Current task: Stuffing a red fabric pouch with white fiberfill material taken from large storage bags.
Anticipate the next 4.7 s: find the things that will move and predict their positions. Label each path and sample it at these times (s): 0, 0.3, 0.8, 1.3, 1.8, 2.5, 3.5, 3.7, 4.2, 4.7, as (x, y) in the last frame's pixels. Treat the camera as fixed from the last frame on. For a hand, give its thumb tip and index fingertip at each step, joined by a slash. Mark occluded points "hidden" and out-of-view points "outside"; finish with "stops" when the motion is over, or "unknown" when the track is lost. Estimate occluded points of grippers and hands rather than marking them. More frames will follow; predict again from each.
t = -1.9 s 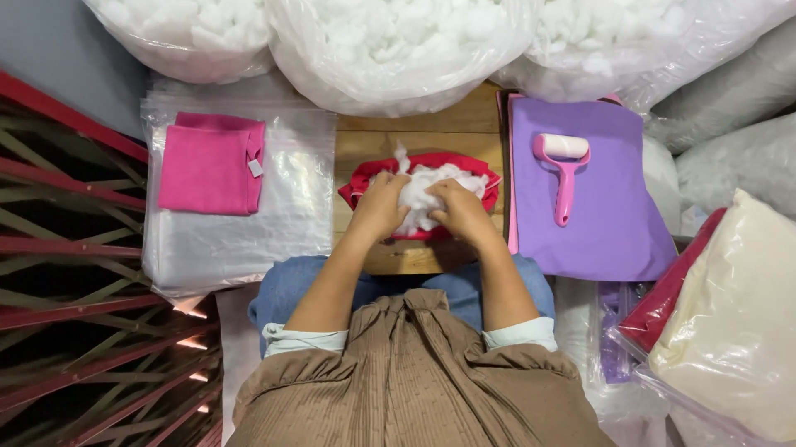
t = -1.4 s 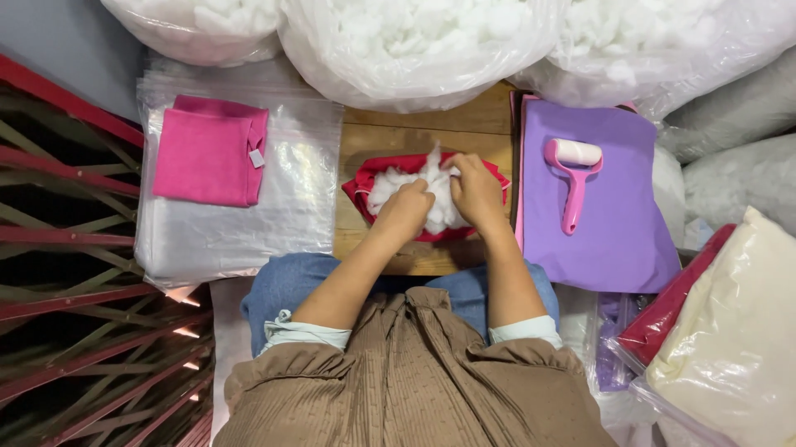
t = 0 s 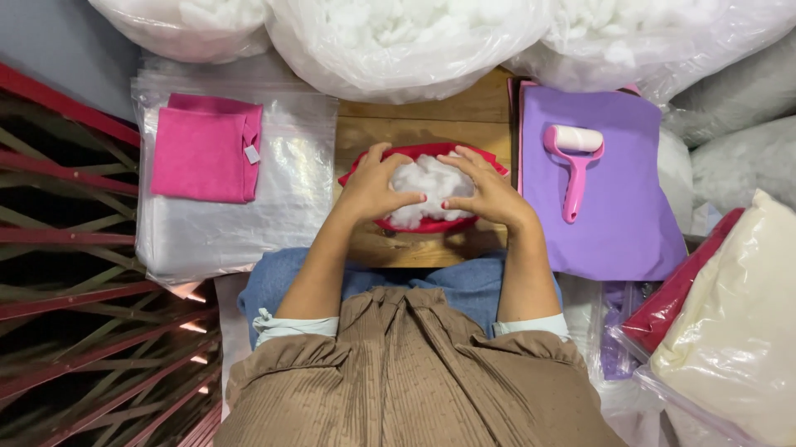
left hand: (420, 200)/(410, 167) (397, 185)/(399, 176) (400, 183)/(409, 166) (396, 190)/(394, 150) (391, 179)/(405, 163) (406, 199)/(409, 178) (406, 220)/(415, 174) (411, 187)/(415, 174) (425, 196)/(424, 159) (429, 185)/(444, 168)
right hand: (443, 208)/(438, 165) (445, 189)/(440, 172) (444, 185)/(442, 172) (441, 197)/(437, 168) (456, 187)/(453, 180) (440, 202)/(428, 185) (443, 195)/(441, 164) (428, 216)/(419, 179) (457, 190)/(456, 159) (438, 181)/(441, 160)

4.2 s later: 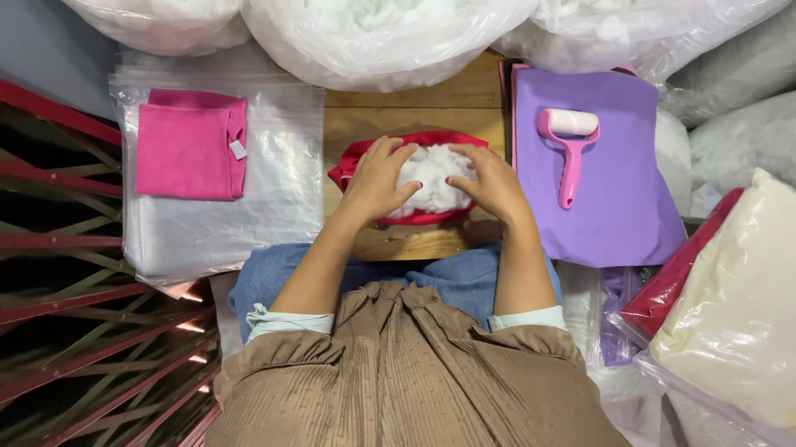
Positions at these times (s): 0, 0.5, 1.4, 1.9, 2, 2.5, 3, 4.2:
white fiberfill stuffing: (429, 179) (425, 180) (423, 174) (419, 178) (415, 178) (423, 177) (424, 177) (411, 180)
left hand: (419, 187)/(416, 149) (422, 175)/(436, 158) (405, 190)/(415, 173) (403, 189)/(390, 165) (405, 197)/(392, 170) (418, 193)/(403, 156) (424, 191)/(413, 157) (391, 191)/(381, 169)
right hand: (451, 179)/(448, 148) (431, 171)/(433, 149) (431, 201)/(424, 198) (442, 188)/(429, 173) (427, 198)/(413, 171) (444, 186)/(436, 148) (442, 200)/(435, 176) (428, 208)/(418, 165)

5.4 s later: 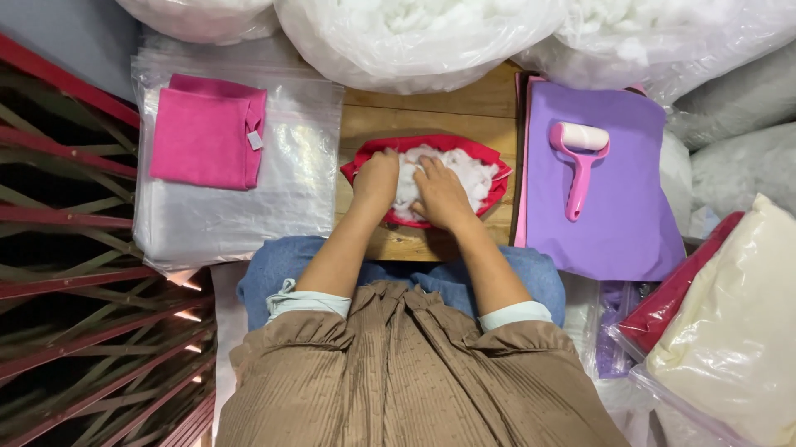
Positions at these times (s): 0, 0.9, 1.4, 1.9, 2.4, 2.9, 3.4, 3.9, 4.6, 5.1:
left hand: (384, 174)/(387, 156) (405, 175)/(406, 144) (413, 209)/(420, 161) (407, 175)/(414, 163) (443, 198)/(445, 166) (431, 221)/(433, 159) (420, 207)/(410, 152) (436, 197)/(408, 152) (424, 211)/(424, 162) (437, 215)/(435, 171)
right hand: (414, 207)/(414, 172) (457, 186)/(446, 156) (454, 210)/(434, 164) (431, 210)/(421, 167) (467, 190)/(465, 178) (447, 199)/(451, 149) (436, 193)/(440, 152) (460, 179)/(462, 149) (444, 207)/(433, 160) (445, 198)/(445, 169)

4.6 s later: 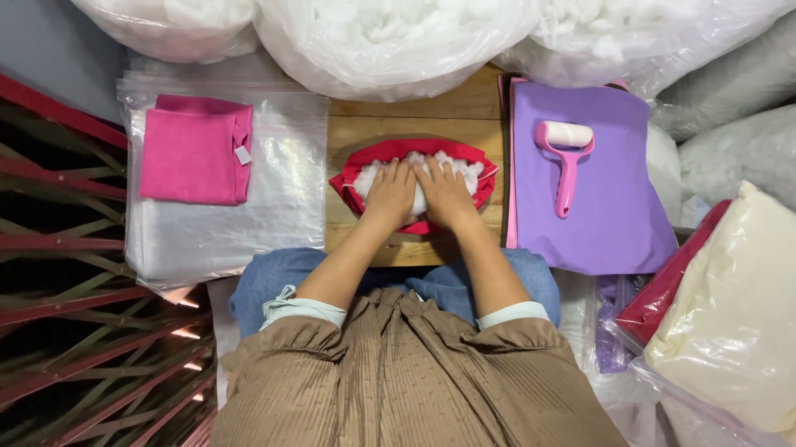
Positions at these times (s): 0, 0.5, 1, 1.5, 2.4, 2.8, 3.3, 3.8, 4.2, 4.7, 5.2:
left hand: (414, 216)/(411, 167) (425, 219)/(421, 175) outside unknown
right hand: (433, 210)/(418, 164) (433, 201)/(431, 172) outside unknown

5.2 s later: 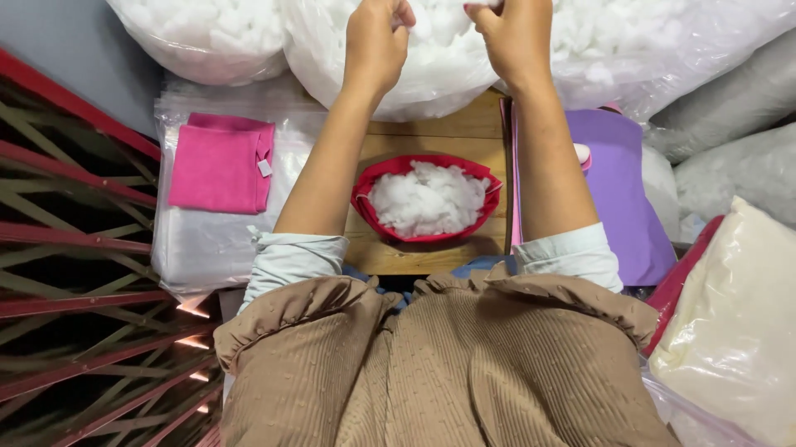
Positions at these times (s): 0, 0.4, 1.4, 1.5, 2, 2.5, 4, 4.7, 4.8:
white fiberfill tuft: (440, 15) (440, 168) hidden hidden hidden hidden hidden hidden hidden
left hand: (389, 37)/(409, 29) (410, 188)/(414, 182) (412, 189)/(415, 181) (410, 189)/(415, 181) (404, 206)/(402, 199) (417, 187)/(414, 167) (416, 209)/(422, 200) (416, 229)/(413, 205) (422, 226)/(415, 201)
right hand: (475, 10)/(493, 14) (466, 174)/(460, 156) (448, 190)/(445, 178) (447, 186)/(444, 171) (439, 187)/(438, 175) (455, 188)/(448, 171) (469, 212)/(466, 205) (439, 228)/(434, 194) (441, 226)/(435, 190)

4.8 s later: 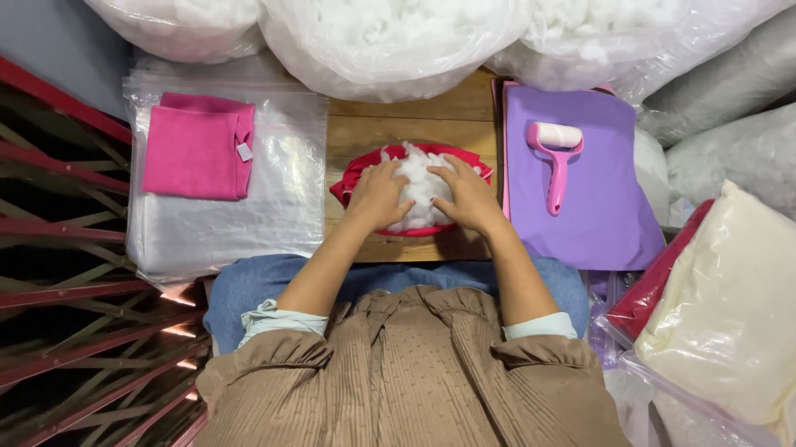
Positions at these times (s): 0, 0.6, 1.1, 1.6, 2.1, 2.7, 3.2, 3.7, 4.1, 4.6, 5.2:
red fabric pouch: (412, 187) (412, 187) (412, 187) (412, 187) (412, 187) (419, 183) (428, 165) (428, 180) (427, 167) (429, 174) (422, 178)
white fiberfill stuffing: (417, 189) (416, 189) (415, 195) (417, 190) (422, 191) (418, 186) (429, 170) (428, 185) (423, 175) (431, 179) (419, 184)
left hand: (412, 205)/(405, 179) (411, 220)/(408, 158) (403, 226)/(403, 166) (398, 222)/(407, 169) (426, 225)/(422, 166) (363, 181)/(360, 186) (367, 171)/(349, 153) (354, 177)/(343, 174) (362, 155)/(359, 155) (354, 165)/(362, 151) (392, 178)/(369, 152)
right hand: (432, 205)/(426, 167) (429, 205)/(419, 156) (410, 200)/(408, 169) (427, 219)/(414, 173) (438, 219)/(437, 167) (469, 167)/(476, 165) (491, 154)/(506, 132) (499, 167)/(507, 156) (511, 149)/(504, 138) (506, 163)/(503, 136) (453, 183)/(486, 118)

